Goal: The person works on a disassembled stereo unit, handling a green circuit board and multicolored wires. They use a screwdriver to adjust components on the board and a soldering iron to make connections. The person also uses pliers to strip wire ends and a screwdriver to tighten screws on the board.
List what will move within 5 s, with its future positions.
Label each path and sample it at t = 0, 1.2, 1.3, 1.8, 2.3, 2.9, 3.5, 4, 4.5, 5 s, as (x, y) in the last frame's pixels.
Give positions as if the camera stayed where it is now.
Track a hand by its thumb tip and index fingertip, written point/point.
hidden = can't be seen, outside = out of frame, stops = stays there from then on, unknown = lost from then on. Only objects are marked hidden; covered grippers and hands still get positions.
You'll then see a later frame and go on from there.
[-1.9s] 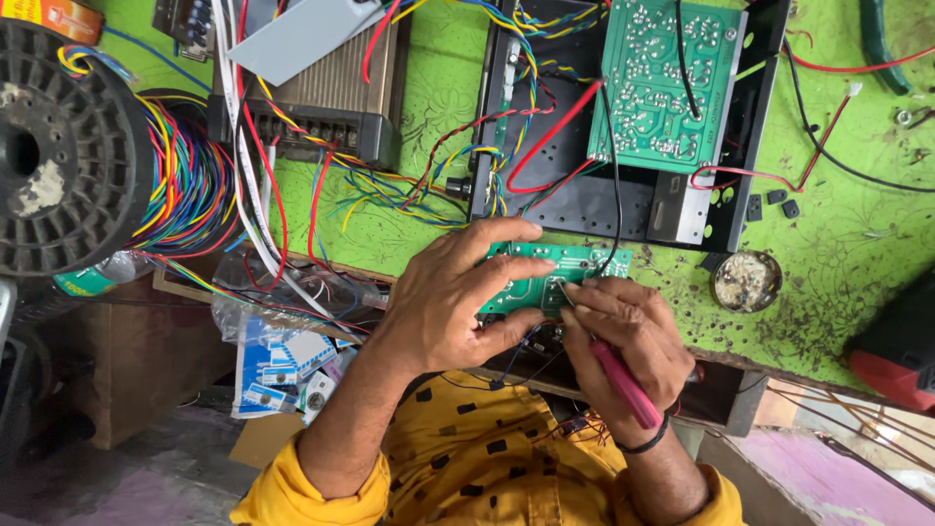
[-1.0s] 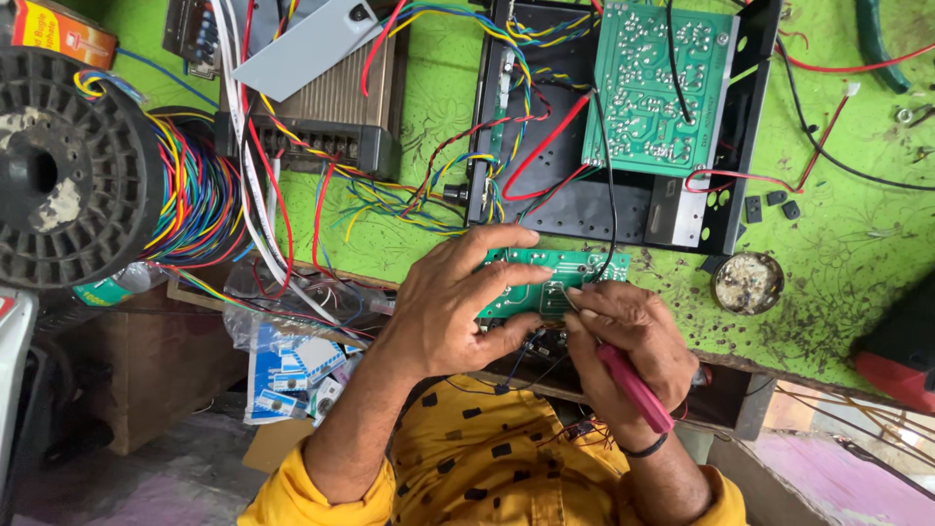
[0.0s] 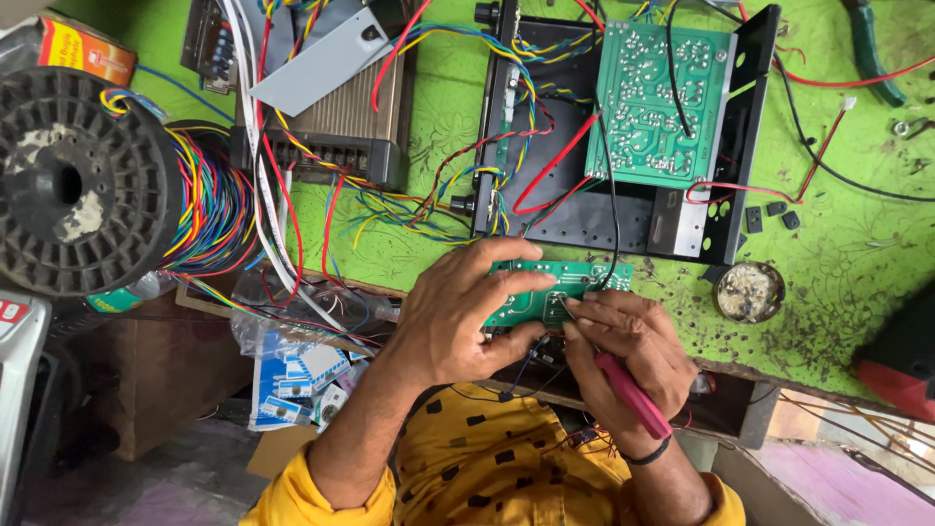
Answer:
pink-handled screwdriver: (617, 377) (621, 378) (618, 377) (612, 376) (616, 376) (621, 390) (615, 389) (618, 383) (827, 378) (782, 327)
left hand: (535, 333)/(543, 277) (533, 327)/(511, 237) (533, 327)/(511, 237) (535, 327)/(512, 238) (538, 330)/(513, 238) (541, 333)/(512, 245) (543, 333)/(516, 254) (540, 328)/(514, 245) (540, 306)/(514, 214) (543, 304)/(517, 211)
right hand: (568, 320)/(582, 321) (568, 324)/(583, 323) (568, 324)/(583, 323) (567, 324)/(581, 323) (569, 323)/(585, 324) (574, 331)/(600, 341) (570, 327)/(593, 338) (560, 328)/(584, 331) (798, 334)/(815, 321) (758, 304)/(785, 289)

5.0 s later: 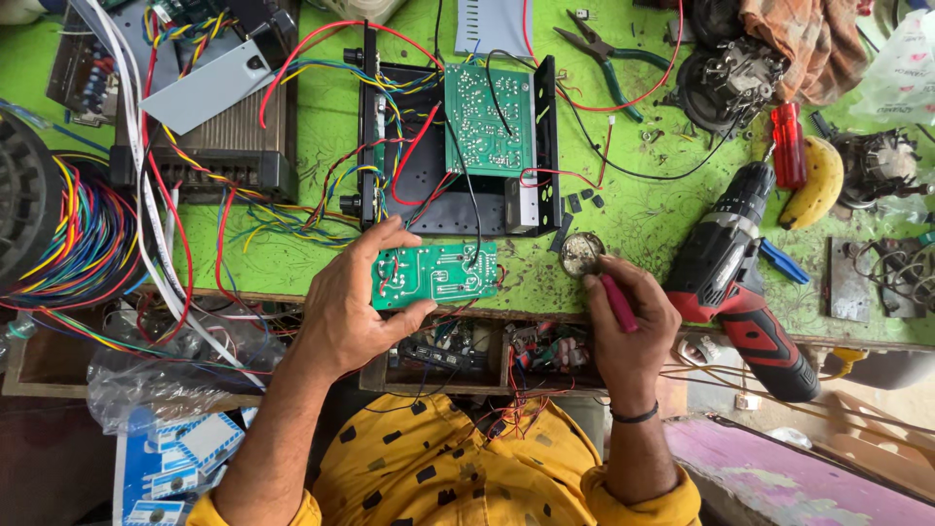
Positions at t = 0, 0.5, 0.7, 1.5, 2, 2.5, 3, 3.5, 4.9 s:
pink-handled screwdriver: (611, 292) (609, 290) (615, 283) (619, 278) (623, 288) (512, 363) (468, 332) (460, 339) (586, 321)
right hand: (592, 279)/(606, 264) (591, 274)/(603, 259) (594, 269)/(606, 255) (598, 264)/(607, 254) (603, 275)/(614, 259) (498, 347)/(499, 325) (470, 343)/(452, 322) (462, 344)/(433, 330) (566, 289)/(583, 272)

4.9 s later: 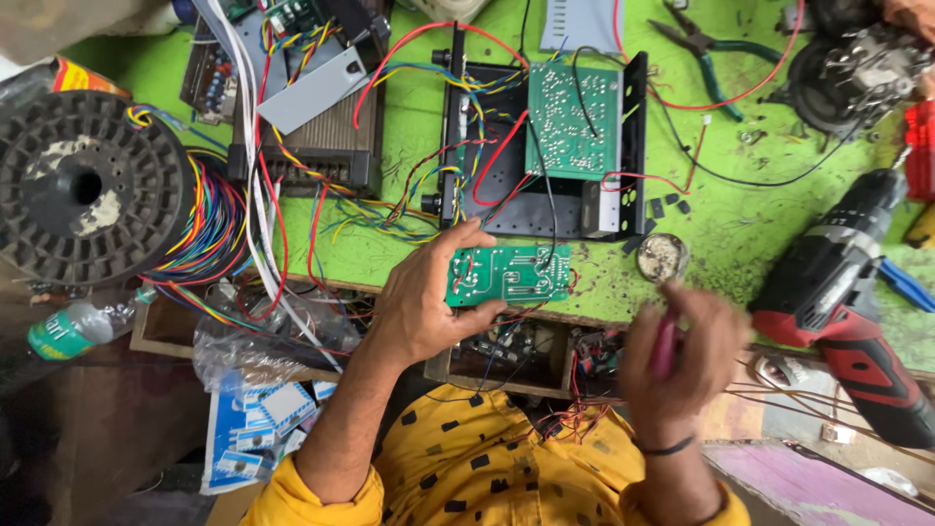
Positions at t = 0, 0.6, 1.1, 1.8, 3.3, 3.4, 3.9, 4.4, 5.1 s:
pink-handled screwdriver: (666, 333) (737, 252) stops
blue soldering iron: hidden outside outside (871, 384) (842, 378) (847, 380) (821, 368) (816, 367) (828, 368)
right hand: (644, 297)/(664, 281) outside outside (890, 390)/(904, 398) (844, 376)/(871, 384) (847, 375)/(871, 386) (822, 364)/(842, 372) (818, 360)/(833, 370) (834, 366)/(851, 378)

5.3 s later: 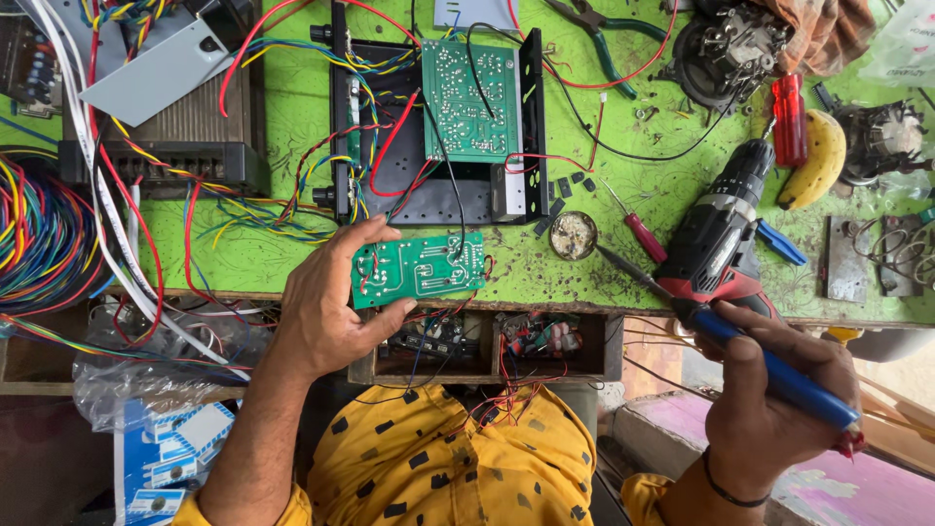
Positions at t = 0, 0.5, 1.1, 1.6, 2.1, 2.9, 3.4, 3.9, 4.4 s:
blue soldering iron: (730, 338) (728, 331) (743, 311) (741, 282) (738, 280) (727, 298) (613, 298) (607, 296) (598, 298)
left hand: (411, 302)/(376, 217) (410, 302)/(377, 217) (416, 300)/(383, 216) (425, 302)/(393, 215) stops
right hand: (744, 332)/(756, 340) (736, 328)/(757, 332) (771, 300)/(784, 314) (756, 264)/(776, 283) (753, 255)/(776, 278) (816, 311)/(776, 305) (681, 298)/(675, 297) (671, 296)/(659, 294) (664, 301)/(647, 304)

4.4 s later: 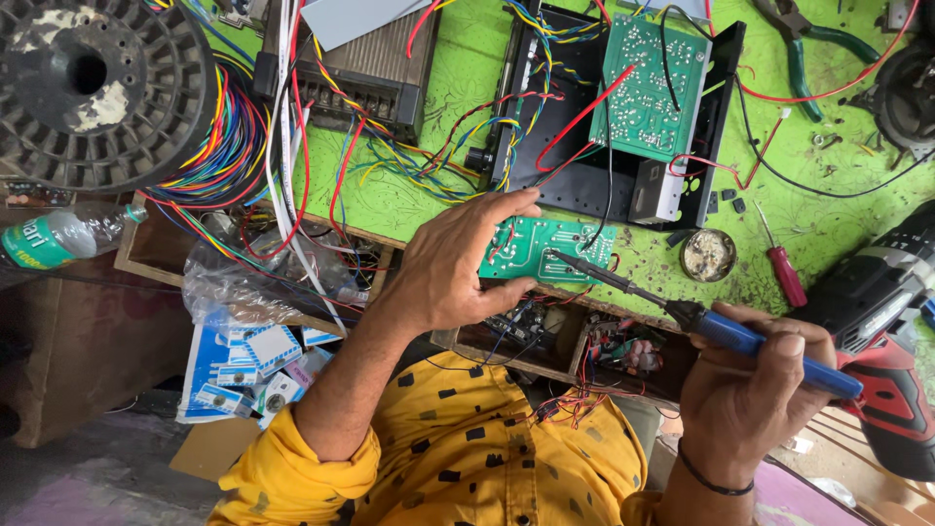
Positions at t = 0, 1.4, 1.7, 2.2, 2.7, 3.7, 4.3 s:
blue soldering iron: (711, 324) (711, 323) (711, 324) (713, 324) (735, 338) (702, 355) (700, 355)
right hand: (795, 347)/(766, 345) (797, 349)/(769, 341) (799, 349)/(767, 340) (798, 349)/(767, 342) (829, 363)/(787, 361) (771, 393)/(751, 377) (771, 392)/(745, 375)

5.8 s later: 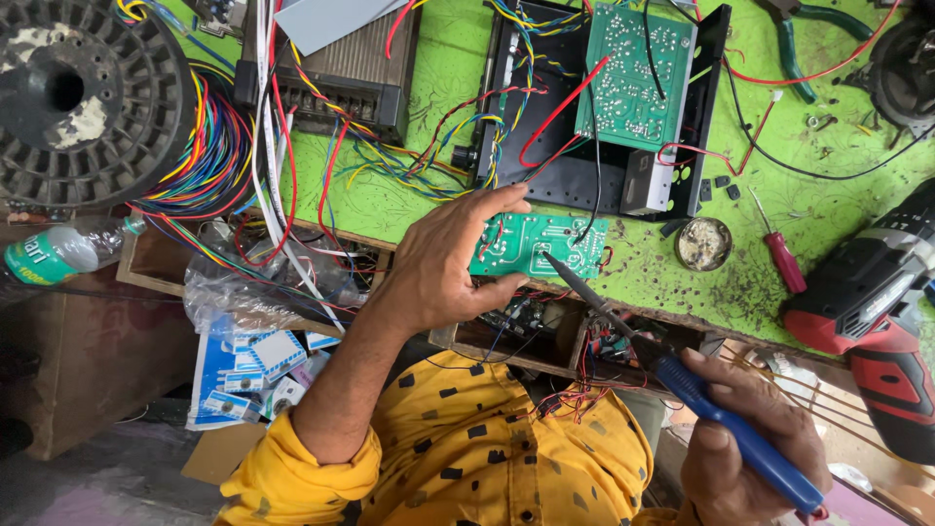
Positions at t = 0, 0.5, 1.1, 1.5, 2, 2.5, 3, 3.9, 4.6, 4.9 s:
blue soldering iron: (679, 378) (681, 379) (681, 380) (676, 375) (677, 373) (677, 372) (677, 374) (677, 370) (664, 365) (664, 365)
right hand: (715, 418)/(725, 398) (715, 419)/(719, 400) (720, 422)/(727, 400) (717, 412)/(721, 394) (719, 410)/(717, 388) (721, 414)/(717, 390) (716, 412)/(714, 388) (712, 407)/(711, 382) (691, 397)/(694, 376) (693, 400)/(691, 376)

